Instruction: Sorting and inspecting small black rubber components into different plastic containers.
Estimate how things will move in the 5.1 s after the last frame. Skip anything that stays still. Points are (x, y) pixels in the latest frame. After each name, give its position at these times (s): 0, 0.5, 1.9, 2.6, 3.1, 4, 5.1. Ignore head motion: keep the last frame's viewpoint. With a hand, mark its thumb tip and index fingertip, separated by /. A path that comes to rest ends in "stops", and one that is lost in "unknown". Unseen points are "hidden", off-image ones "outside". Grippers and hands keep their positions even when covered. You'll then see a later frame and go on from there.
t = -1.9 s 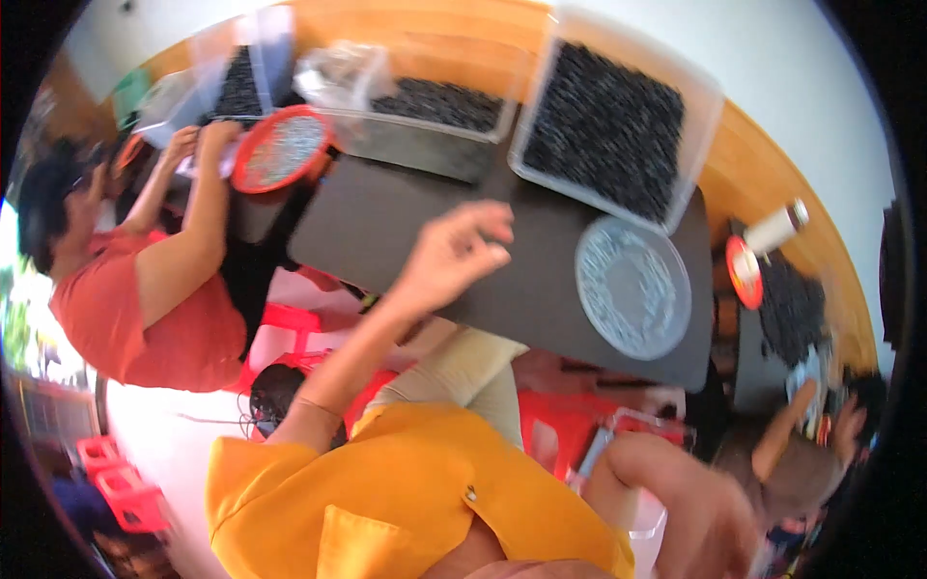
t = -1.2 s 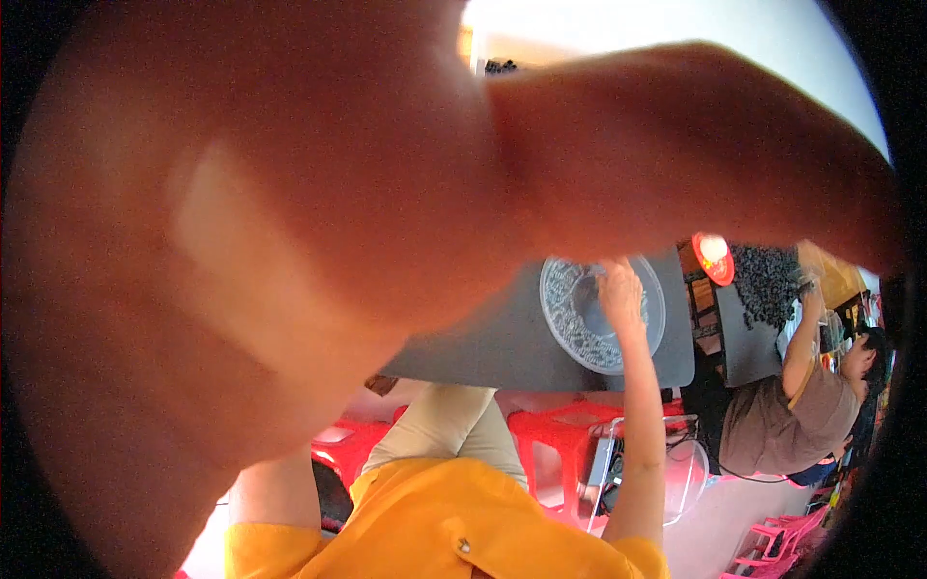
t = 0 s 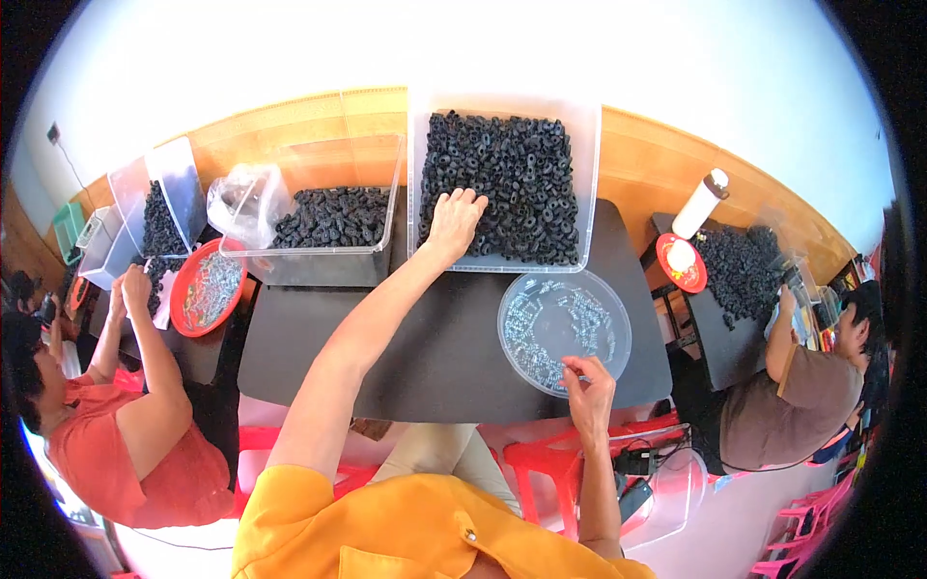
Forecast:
small black rubber component: hidden hidden hidden hidden hidden (503, 224) (438, 367)
left hand: (471, 211)/(477, 204) (473, 217)/(471, 204) (439, 375)/(439, 362) (437, 373)/(437, 362) (432, 378)/(429, 367) (434, 380)/(433, 372) (427, 376)/(428, 363)
right hand: (569, 369)/(567, 359) (565, 371)/(564, 361) (455, 364)/(454, 361) (459, 368)/(453, 359) (500, 286)/(497, 283) (504, 221)/(508, 220) (442, 368)/(439, 361)

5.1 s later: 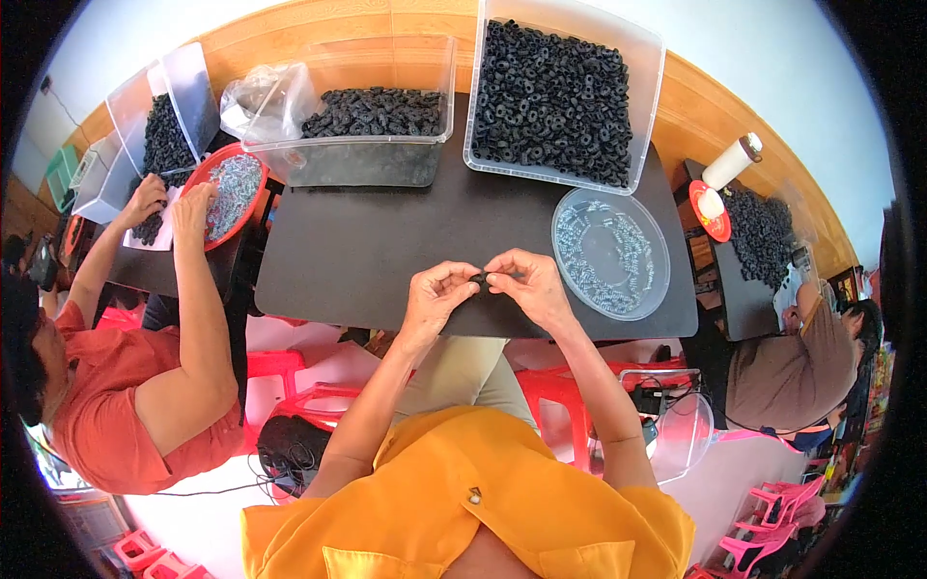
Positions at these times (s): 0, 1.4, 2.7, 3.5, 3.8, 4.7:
left hand: (475, 286)/(476, 271) (478, 284)/(478, 276) (480, 274)/(479, 267) (473, 272)/(474, 280) (466, 268)/(471, 279) (393, 143)/(374, 111)
right hand: (490, 278)/(488, 270) (494, 288)/(490, 276) (479, 283)/(482, 258) (476, 274)/(493, 267) (471, 273)/(486, 268) (585, 284)/(589, 278)

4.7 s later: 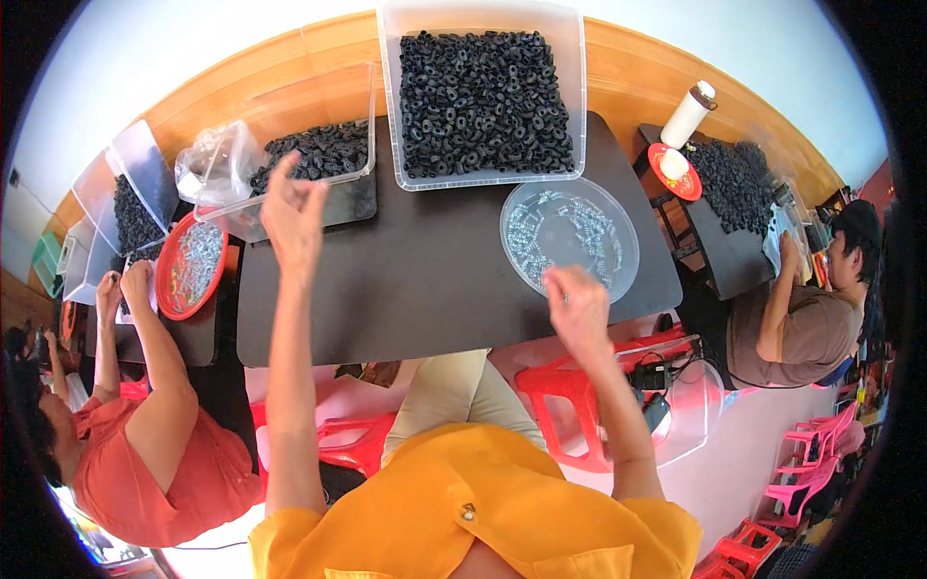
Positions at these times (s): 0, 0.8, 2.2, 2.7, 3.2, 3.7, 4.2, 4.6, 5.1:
small black rubber component: hidden hidden (471, 270) (454, 288) (453, 297) (457, 298) (447, 293) (454, 300) (460, 303)
left hand: (327, 184)/(303, 157) (468, 166)/(466, 151) (465, 275)/(461, 264) (451, 296)/(449, 284) (450, 303)/(450, 292) (453, 304)/(452, 294) (445, 298)/(443, 288) (452, 304)/(450, 294) (457, 306)/(458, 297)
right hand: (548, 280)/(551, 273) (543, 219)/(545, 214) (482, 270)/(484, 261) (474, 250)/(473, 248) (477, 161)/(472, 157) (473, 163)/(472, 160) (464, 242)/(462, 236) (469, 295)/(464, 290) (475, 295)/(471, 292)

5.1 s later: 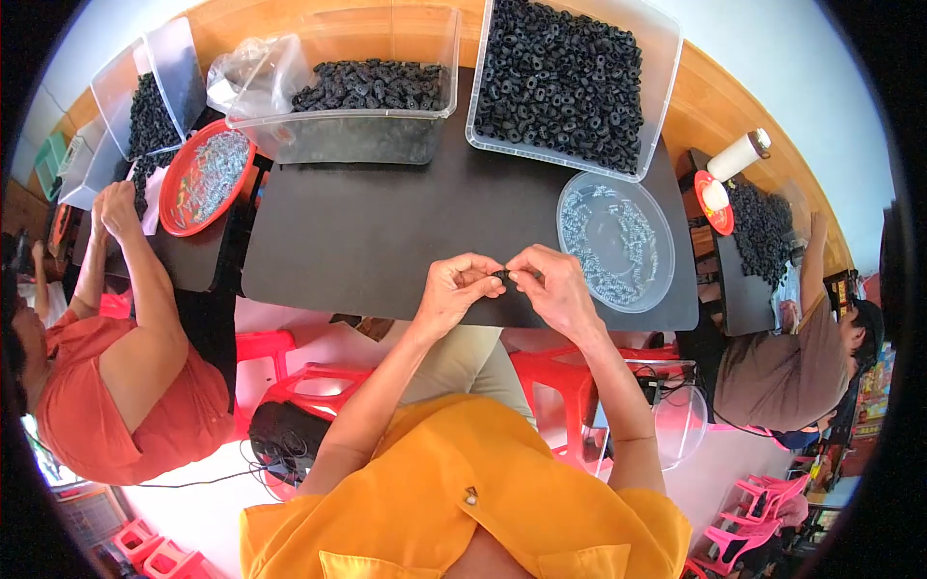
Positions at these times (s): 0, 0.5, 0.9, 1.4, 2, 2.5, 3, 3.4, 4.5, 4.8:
small black rubber component: (500, 275) (498, 278) (502, 271) (494, 261) (477, 232) hidden hidden hidden hidden hidden
small black rubber component: hidden hidden hidden hidden hidden hidden hidden (529, 143) (499, 261) (500, 263)
left hand: (496, 278)/(499, 269) (497, 282)/(498, 272) (498, 274)/(498, 269) (495, 260)/(495, 260) (467, 229)/(465, 224) (400, 80)/(392, 59) (515, 137)/(522, 131) (530, 153)/(530, 141) (495, 265)/(500, 252) (496, 266)/(501, 253)
right hand: (518, 271)/(515, 266) (517, 273)/(517, 272) (515, 273)/(511, 261) (505, 274)/(498, 253) (497, 275)/(506, 243) (597, 269)/(603, 262) (623, 243)/(624, 241) (610, 214)/(612, 209) (663, 217)/(664, 205) (627, 256)/(621, 244)

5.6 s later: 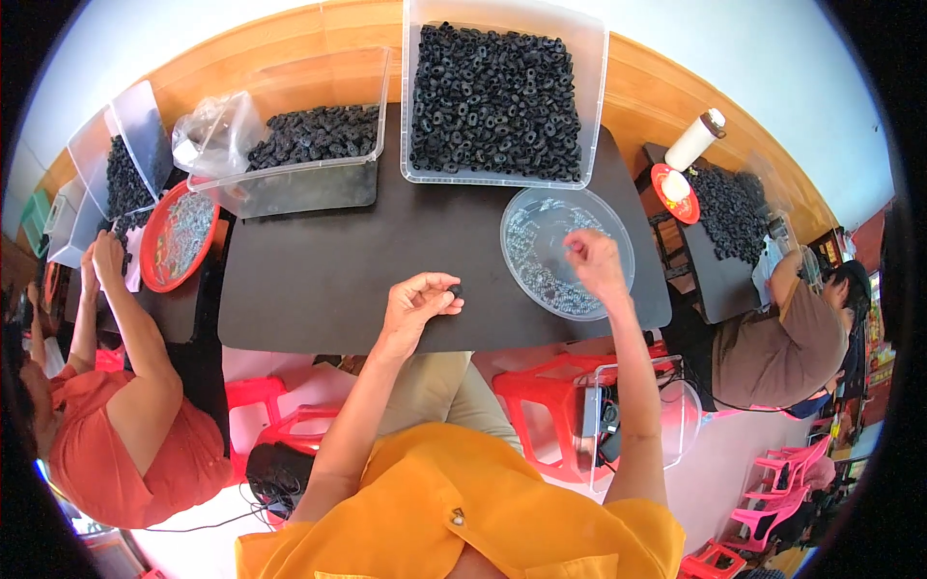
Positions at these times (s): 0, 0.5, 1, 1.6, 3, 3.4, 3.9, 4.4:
small metal spring: hidden hidden hidden (498, 285) (454, 284) hidden hidden hidden
right hand: (573, 252)/(571, 241) (585, 256)/(580, 250) (558, 264)/(559, 256) (507, 280)/(501, 273) (469, 279)/(464, 272) (498, 168)/(493, 163) (479, 169)/(477, 160) (479, 168)/(474, 159)

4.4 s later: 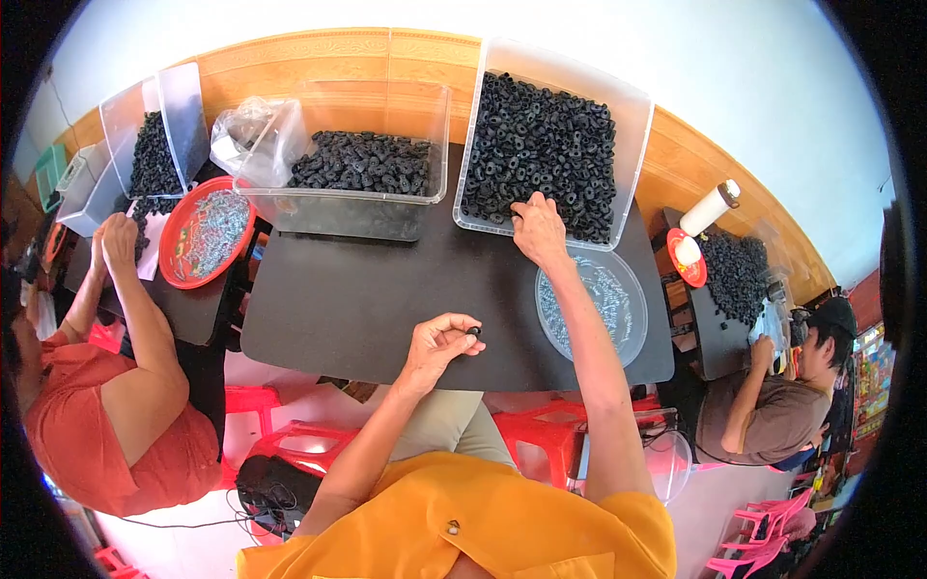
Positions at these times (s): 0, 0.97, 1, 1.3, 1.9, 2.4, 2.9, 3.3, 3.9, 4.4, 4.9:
small black rubber component: hidden (513, 268) (511, 275) (499, 315) (485, 330) hidden hidden hidden hidden hidden hidden
right hand: (518, 219)/(514, 210) (518, 269)/(511, 258) (517, 276)/(509, 265) (504, 313)/(495, 308) (491, 328)/(488, 320) (495, 332)/(492, 324) (494, 337)/(493, 329) (495, 337)/(498, 335) (489, 337)/(493, 334) (483, 348)/(488, 331) (477, 340)/(480, 328)

